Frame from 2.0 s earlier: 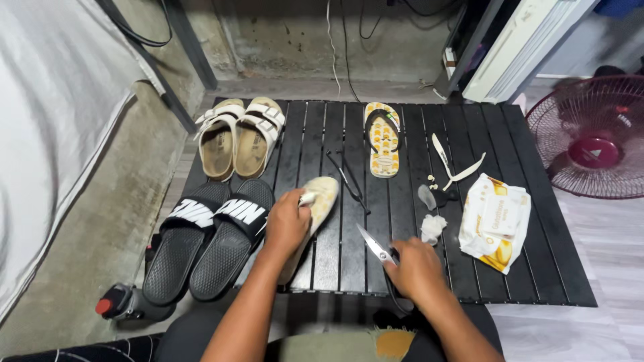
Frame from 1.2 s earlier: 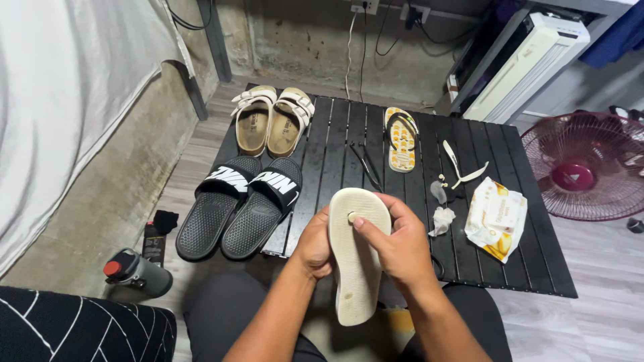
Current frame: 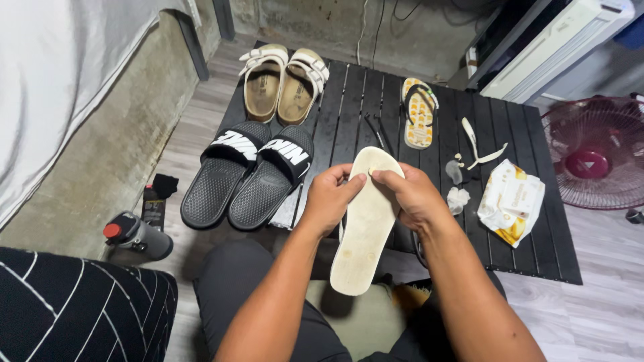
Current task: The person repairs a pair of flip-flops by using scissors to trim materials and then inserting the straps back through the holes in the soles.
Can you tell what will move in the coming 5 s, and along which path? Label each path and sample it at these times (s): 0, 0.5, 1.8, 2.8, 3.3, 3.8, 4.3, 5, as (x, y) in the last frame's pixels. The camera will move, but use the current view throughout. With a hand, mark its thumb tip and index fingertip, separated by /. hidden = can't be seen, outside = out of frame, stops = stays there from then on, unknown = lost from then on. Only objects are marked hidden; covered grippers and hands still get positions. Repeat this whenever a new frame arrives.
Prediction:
cream flip-flop sole with faded yellow print: (366, 221) (363, 216) (353, 185) (357, 197) (347, 209) (356, 206) stops
left hand: (363, 177)/(366, 172) (364, 180)/(364, 169) (341, 161)/(333, 156) (347, 162)/(349, 159) (341, 165)/(345, 161) (357, 174)/(359, 169) (361, 179)/(364, 169) (360, 177)/(355, 157)
right hand: (377, 173)/(370, 169) (372, 173)/(374, 168) (440, 143)/(423, 144) (366, 186)/(375, 166) (358, 203)/(366, 182) (366, 181)/(378, 161) (366, 178)/(367, 170) (366, 174)/(371, 171)

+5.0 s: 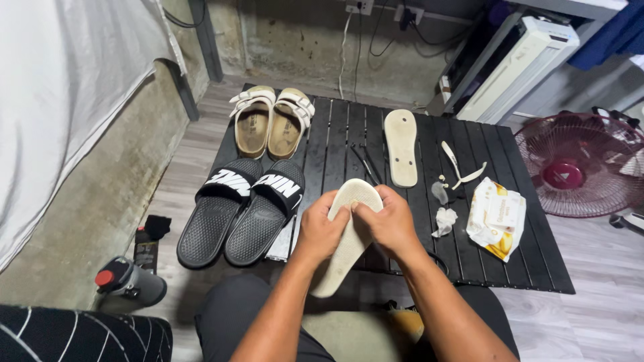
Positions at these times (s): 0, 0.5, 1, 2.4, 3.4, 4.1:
cream flip-flop sole with faded yellow print: (348, 237) (349, 217) (345, 221) (333, 205) (354, 234) (364, 232)
black-handled scissors: (439, 263) (439, 263) (439, 263) (439, 263) (384, 245) (407, 261)
white flip-flop strap: hidden (369, 216) (354, 215) (332, 195) (348, 214) (352, 218)
left hand: (349, 208)/(343, 189) (342, 212)/(349, 183) (341, 201)/(341, 191) (300, 180)/(302, 168) (343, 227)/(318, 199) (341, 238)/(319, 199)
right hand: (355, 205)/(360, 202) (390, 182)/(387, 171) (347, 211)/(351, 211) (406, 207)/(408, 207) (402, 272)/(394, 241) (408, 300)/(413, 245)

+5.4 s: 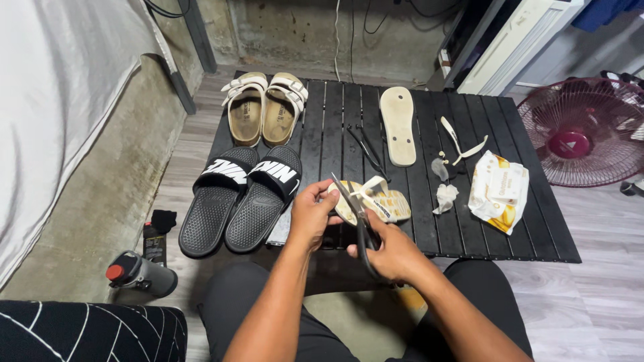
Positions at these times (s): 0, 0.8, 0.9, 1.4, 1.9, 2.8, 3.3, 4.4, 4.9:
black-handled scissors: (358, 214) (399, 222) (405, 192) (409, 204) (411, 202) (410, 201) (410, 201) (422, 205) (423, 210)
white flip-flop strap: (370, 194) (350, 195) (350, 195) (350, 201) (349, 202) (353, 196) (351, 200) (372, 204) (380, 212)
left hand: (335, 192)/(336, 182) (327, 196)/(315, 188) (326, 198)/(321, 192) (326, 199)/(316, 189) (323, 199)/(315, 192) (330, 194)/(316, 186) (328, 193)/(319, 184) (371, 221)/(372, 201) (376, 225)/(375, 216)
right hand: (354, 253)/(370, 211) (409, 251)/(388, 216) (404, 220)/(405, 188) (400, 225)/(421, 202) (412, 221)/(424, 201) (410, 222)/(424, 201) (409, 228)/(419, 203) (425, 236)/(436, 201) (444, 242)/(430, 194)

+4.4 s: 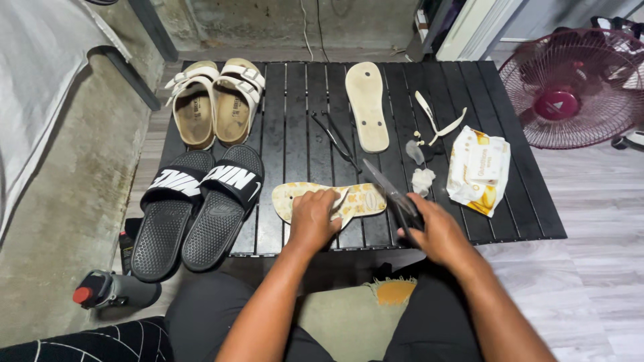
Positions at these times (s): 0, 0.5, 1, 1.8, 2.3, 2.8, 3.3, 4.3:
cream flip-flop sole with faded yellow print: (332, 202) (336, 203) stops
black-handled scissors: (393, 196) (394, 203) (384, 202) (384, 208) (386, 207) (388, 207) (388, 207) (388, 200)
white flip-flop strap: (339, 201) (347, 209) (345, 213) (342, 197) (339, 195) (339, 200) (336, 201) (318, 182)
left hand: (339, 219)/(337, 198) (344, 223)/(341, 215) (342, 224)/(342, 214) (335, 225)/(343, 192) (336, 225)/(334, 188) (335, 226)/(333, 191) (333, 226)/(321, 201) (323, 213)/(301, 174)
right hand: (397, 231)/(407, 192) (417, 236)/(399, 185) (403, 230)/(387, 187) (403, 233)/(386, 195) (405, 229)/(385, 195) (416, 220)/(391, 194) (415, 218)/(391, 194) (400, 225)/(398, 183)

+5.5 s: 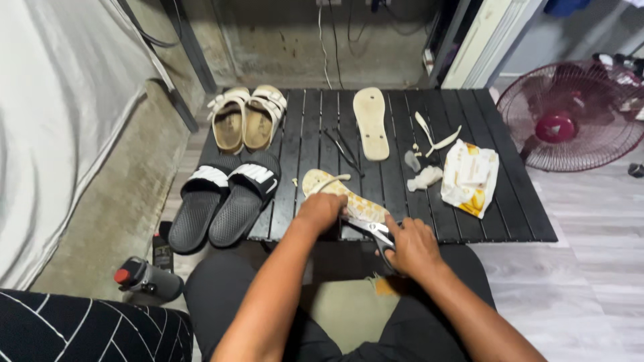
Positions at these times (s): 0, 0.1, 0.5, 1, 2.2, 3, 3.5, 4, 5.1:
cream flip-flop sole with faded yellow print: (347, 201) (347, 201) (344, 201) (343, 200) (347, 202) (343, 197) (343, 197) (343, 197) (323, 173)
black-handled scissors: (374, 229) (377, 230) (371, 231) (366, 231) (381, 225) (401, 195) (401, 189) (405, 210) (408, 203)
white flip-flop strap: (328, 185) (329, 184) (329, 185) (317, 189) (319, 189) (285, 155) (301, 140) (413, 124) (401, 132)
left hand: (342, 207)/(341, 208) (339, 204)/(339, 206) (338, 205)/(336, 205) (342, 211)/(339, 209) (321, 187)/(318, 184) (294, 179)/(301, 169) (312, 159)/(314, 156) (414, 142)/(423, 129) (331, 203)/(329, 189)
right hand: (381, 252)/(386, 212) (382, 254)/(390, 215) (372, 255)/(384, 218) (365, 256)/(381, 216) (375, 241)/(387, 225) (390, 214)/(393, 200) (394, 203)/(396, 190) (415, 203)/(417, 188) (346, 202)/(341, 201)

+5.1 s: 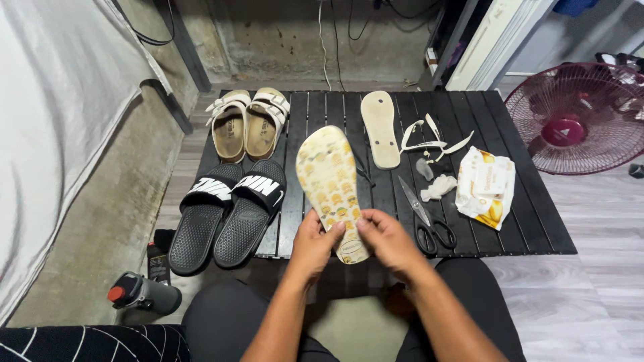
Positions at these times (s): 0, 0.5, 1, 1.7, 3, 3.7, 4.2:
cream flip-flop sole with faded yellow print: (333, 191) (326, 191) (311, 192) (313, 200) (323, 188) (324, 186) (312, 184)
left hand: (342, 223)/(339, 207) (329, 222)/(328, 208) (316, 218)/(321, 202) (322, 224)/(316, 201) (324, 219)/(319, 197) (320, 219)/(315, 195) (324, 224)/(309, 200)
right hand: (358, 222)/(350, 219) (346, 227)/(350, 224) (361, 218)/(342, 216) (333, 233)/(331, 215) (338, 223)/(340, 218) (336, 224)/(337, 226) (335, 224)/(337, 219)

